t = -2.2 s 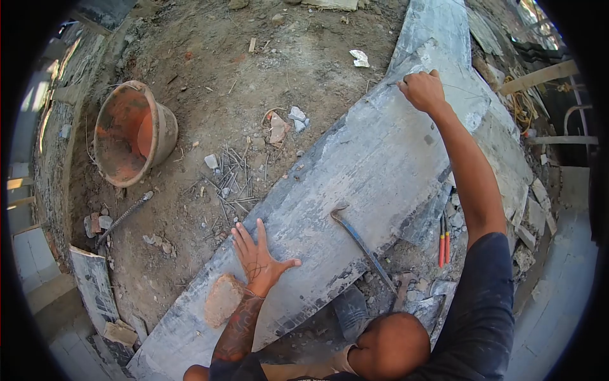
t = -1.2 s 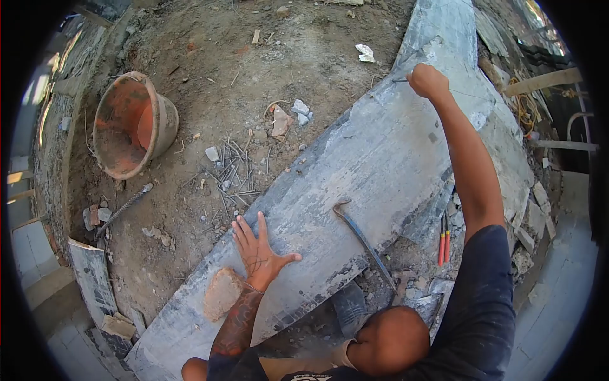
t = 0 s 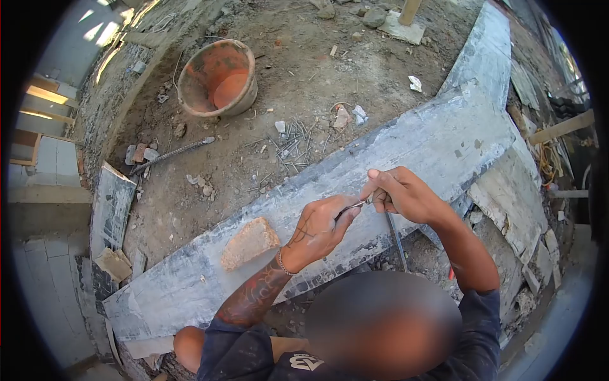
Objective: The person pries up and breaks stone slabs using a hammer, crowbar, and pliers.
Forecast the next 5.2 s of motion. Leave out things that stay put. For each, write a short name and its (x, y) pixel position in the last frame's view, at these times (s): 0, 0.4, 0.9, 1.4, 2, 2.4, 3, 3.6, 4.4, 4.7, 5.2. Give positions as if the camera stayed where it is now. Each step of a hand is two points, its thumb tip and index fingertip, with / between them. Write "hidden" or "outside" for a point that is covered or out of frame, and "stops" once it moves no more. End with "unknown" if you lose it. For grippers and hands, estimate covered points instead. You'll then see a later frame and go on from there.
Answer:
red-handled pliers: (452, 271) (452, 271) (452, 271) (452, 271) (458, 246) (462, 246) (378, 251) (379, 247) (394, 256) (494, 249) (485, 292)
nail with thin tie wire: (354, 205) (313, 212) (361, 249) (344, 222) (359, 220) (367, 215) (360, 229) (356, 239) (379, 228) (289, 189) (277, 196)
left hand: (357, 211)/(354, 201) (309, 223)/(326, 228) (350, 250)/(348, 244) (337, 232)/(334, 226) (354, 226)/(353, 228) (360, 220)/(359, 226) (350, 228)/(349, 240) (351, 235)/(344, 250) (374, 226)/(371, 237) (285, 183)/(293, 184) (276, 193)/(278, 187)
right hand: (371, 174)/(371, 200) (357, 228)/(354, 221) (389, 234)/(393, 219) (380, 252)/(379, 245) (456, 249)/(470, 243) (457, 253)/(459, 254) (391, 287)/(391, 281) (392, 279)/(390, 269) (387, 286)/(398, 289) (476, 256)/(469, 261) (483, 290)/(485, 285)

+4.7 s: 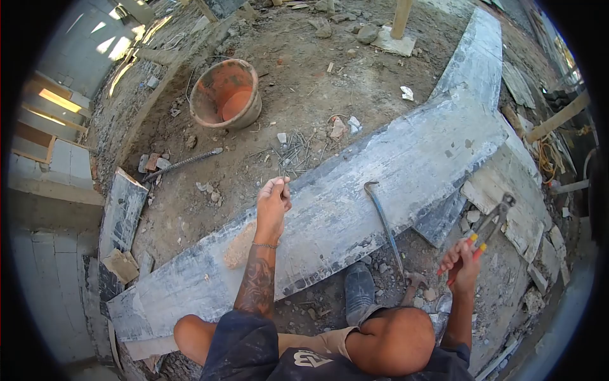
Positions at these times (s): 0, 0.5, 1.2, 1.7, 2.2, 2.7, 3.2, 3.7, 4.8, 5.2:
red-handled pliers: (483, 233) (487, 289) (454, 273) (428, 273) (428, 273) (428, 273) (449, 269) (468, 263) (352, 242) (352, 242)
broken orange brick: (239, 247) (239, 247) (251, 236) (240, 261) (241, 282) stops
nail with thin tie wire: (285, 186) (276, 195) hidden hidden hidden hidden hidden hidden hidden hidden
nail with thin tie wire: hidden hidden hidden hidden (280, 208) (283, 204) (320, 208) (320, 211) (315, 216) (317, 216)
left hand: (281, 180)/(288, 181) (275, 193)/(278, 188) (253, 252)/(240, 225) (241, 283)/(227, 256) (229, 234)/(218, 209) (282, 212)/(278, 217) (313, 216)/(321, 218) (312, 219)/(318, 218) (305, 222)/(311, 222) (307, 221)/(313, 218)
right hand: (466, 243)/(460, 249) (484, 287)/(487, 283) (454, 280)/(454, 278) (466, 271)/(470, 271) (272, 213)/(272, 210) (438, 257)/(442, 255) (444, 262)/(446, 279) (458, 266)/(459, 271) (355, 265)/(349, 262) (354, 258)/(353, 265)

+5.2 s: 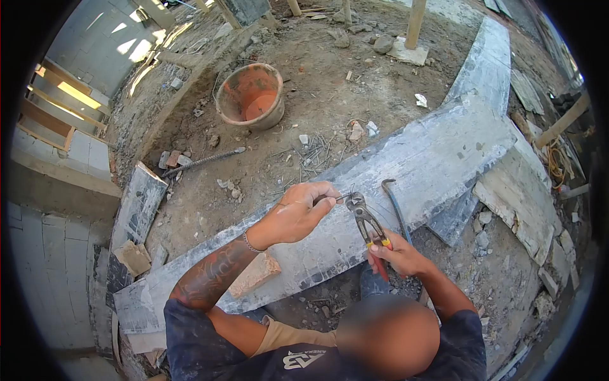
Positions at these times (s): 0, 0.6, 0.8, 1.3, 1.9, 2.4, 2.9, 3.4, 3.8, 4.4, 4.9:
red-handled pliers: (371, 231) (382, 228) (401, 226) (376, 206) (509, 239) (528, 292) (418, 173) (383, 234) (403, 223) (164, 274) (156, 287)
broken orange brick: (255, 274) (255, 274) (255, 274) (255, 274) (255, 274) (255, 274) (255, 269) (247, 271) (191, 287) (194, 303) (194, 303)
nail with thin tie wire: (342, 197) (346, 204) (368, 206) (355, 174) (323, 205) (253, 88) hidden hidden hidden hidden hidden
left hand: (333, 200)/(337, 200) (345, 208)/(340, 210) (363, 211)/(360, 216) (352, 176)/(349, 185) (317, 214)/(321, 211) (251, 98)/(238, 97) (256, 289)/(237, 262) (249, 289)/(230, 269) (202, 297)/(184, 295) (153, 319)/(159, 318) (157, 323)/(162, 319)
right hand: (373, 244)/(372, 252) (378, 237)/(391, 244) (402, 230)/(411, 237) (368, 223)/(377, 233) (511, 228)/(503, 234) (540, 287)/(537, 279) (409, 173)/(407, 164) (383, 245)/(385, 241) (401, 221)/(403, 220) (158, 277)/(164, 277) (151, 293)/(156, 293)

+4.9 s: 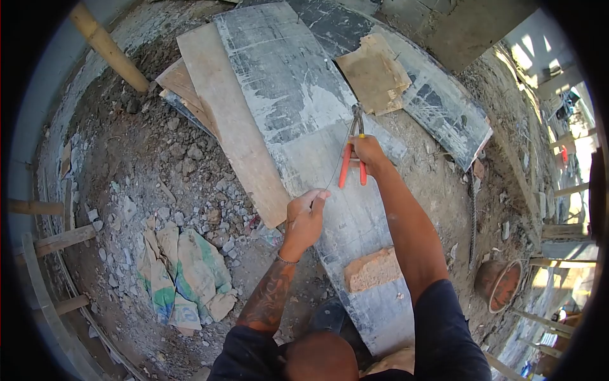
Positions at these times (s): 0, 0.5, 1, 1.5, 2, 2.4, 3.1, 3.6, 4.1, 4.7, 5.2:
red-handled pliers: (355, 143) (351, 143) (350, 143) (348, 144) (347, 139) (364, 147) (348, 146) (344, 149) (351, 152) stops
long thin wire strand: (334, 171) (331, 176) (329, 173) (328, 179) (324, 179) (315, 160) (312, 164) (310, 168) (322, 170) (321, 174) (318, 162)
left hand: (322, 192)/(325, 193) (320, 195)/(323, 196) (317, 195)/(320, 197) (320, 196)/(321, 198) (315, 193)/(318, 196) (289, 182)/(295, 185) (287, 193)/(291, 196) (287, 196)/(290, 194) (298, 199)/(301, 199) (303, 202)/(307, 203) (294, 197)/(302, 199)
right hand: (348, 136)/(346, 144) (345, 133)/(343, 144) (344, 137)/(341, 141) (342, 143)/(343, 140) (354, 117)/(341, 137) (362, 127)/(355, 152) (354, 131)/(345, 146) (346, 129)/(342, 146) (347, 150)/(341, 148) (348, 137)/(334, 153) (345, 136)/(336, 159)

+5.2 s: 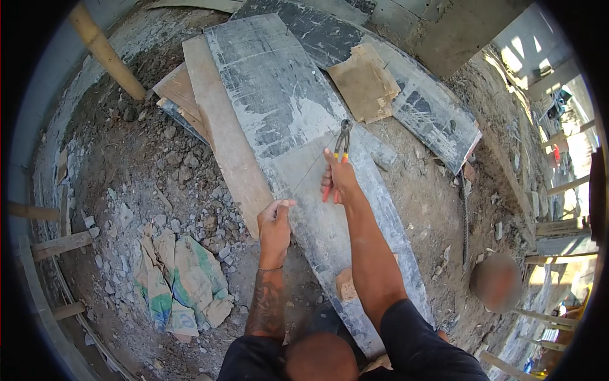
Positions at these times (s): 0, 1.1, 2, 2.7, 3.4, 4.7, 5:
red-handled pliers: (340, 157) (482, 358) outside hidden hidden hidden hidden
blue steel crowbar: hidden (447, 380) outside (462, 358) (378, 89) (393, 161) (415, 182)
broken orange brick: (347, 284) (389, 276) (376, 250) (346, 152) (346, 145) (349, 137) (342, 137)
left hand: (287, 202)/(294, 205) (372, 294)/(385, 261) (373, 288)/(383, 259) (334, 169)/(334, 136) (336, 160)/(332, 132) (345, 150)/(340, 119) (350, 154)/(357, 151)
right hand: (336, 144)/(327, 166) (473, 366)/(468, 368) outside (457, 377)/(465, 367) (418, 58)/(405, 69) (449, 201)/(427, 206) (485, 213)/(461, 224)

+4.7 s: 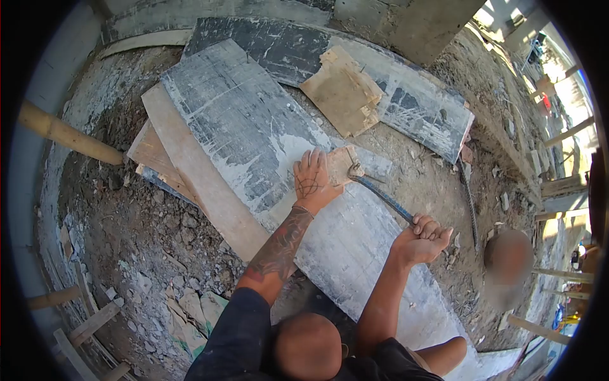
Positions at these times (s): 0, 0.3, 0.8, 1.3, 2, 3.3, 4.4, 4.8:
blue steel crowbar: (392, 202) (417, 230) (398, 257) (395, 257) (395, 256) (398, 258) (383, 249) (385, 248)
left hand: (339, 183)/(327, 151) (345, 187)/(352, 181) (294, 104)/(289, 105) (288, 102)/(283, 105) (290, 98)/(281, 101) (289, 100)/(280, 101) (284, 100)/(274, 107) (275, 95)/(267, 106)
right hand: (453, 231)/(430, 241) (488, 245)/(464, 259) (442, 258)/(428, 273) (438, 263)/(424, 278) (434, 265)/(420, 276) (437, 266)/(424, 277) (404, 252)/(397, 268) (411, 251)/(398, 264)

